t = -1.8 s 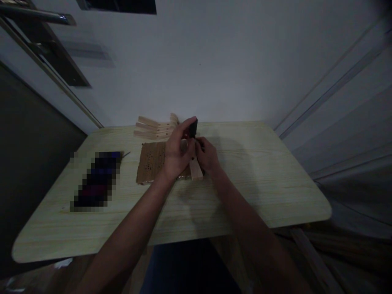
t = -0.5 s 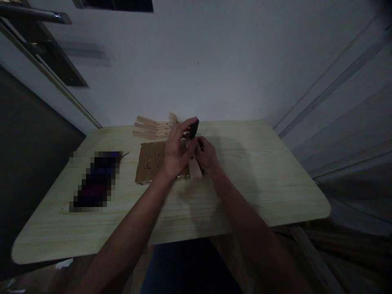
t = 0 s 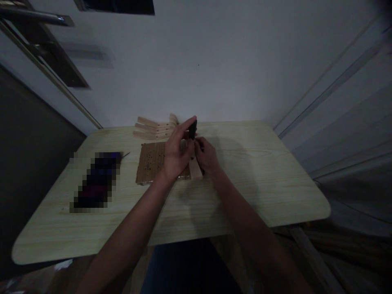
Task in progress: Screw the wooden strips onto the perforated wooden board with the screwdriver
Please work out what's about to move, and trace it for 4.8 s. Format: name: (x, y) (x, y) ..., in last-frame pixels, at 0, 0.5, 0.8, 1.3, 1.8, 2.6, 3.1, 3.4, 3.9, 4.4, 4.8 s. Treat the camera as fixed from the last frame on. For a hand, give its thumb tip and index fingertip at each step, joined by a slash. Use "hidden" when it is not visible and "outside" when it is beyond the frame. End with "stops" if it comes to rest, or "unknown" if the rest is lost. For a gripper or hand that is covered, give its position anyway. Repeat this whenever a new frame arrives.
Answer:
left hand: (196, 141)/(195, 119) (197, 140)/(192, 118) (196, 141)/(189, 116) (196, 140)/(188, 117) (195, 140)/(189, 116) (195, 140)/(185, 114) (196, 139)/(192, 120) (197, 140)/(192, 117) stops
right hand: (195, 141)/(192, 143) (194, 141)/(194, 139) (194, 140)/(194, 141) (196, 139)/(195, 142) (199, 140)/(199, 142) (202, 142)/(202, 145) (202, 144)/(203, 145) (202, 144)/(204, 146) (204, 142)/(203, 143) (205, 142)/(201, 144) (194, 138)/(198, 146)

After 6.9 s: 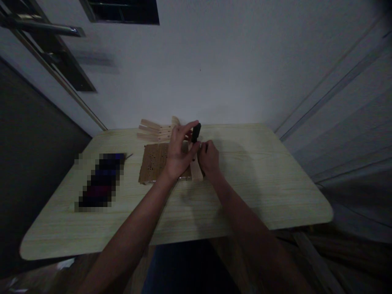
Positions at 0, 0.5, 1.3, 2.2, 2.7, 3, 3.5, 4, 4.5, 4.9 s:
right hand: (204, 143)/(203, 148) (205, 146)/(205, 149) (205, 147)/(205, 150) (203, 148)/(205, 151) (203, 144)/(204, 151) (202, 145)/(202, 154) (202, 146)/(201, 155) (201, 153)/(202, 157) (201, 154)/(200, 153) (196, 147)/(199, 153)

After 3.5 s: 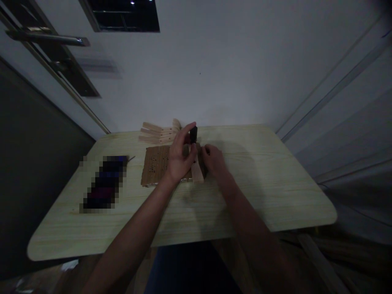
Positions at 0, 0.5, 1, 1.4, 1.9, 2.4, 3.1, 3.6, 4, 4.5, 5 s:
right hand: (202, 147)/(202, 156) (201, 154)/(203, 159) (202, 155)/(201, 154) (197, 148)/(200, 155) (196, 146)/(197, 137) (197, 142)/(194, 140) (202, 143)/(200, 145) (202, 151)/(200, 151) (202, 153)/(200, 153) (203, 155)/(200, 156) (200, 151)/(201, 157)

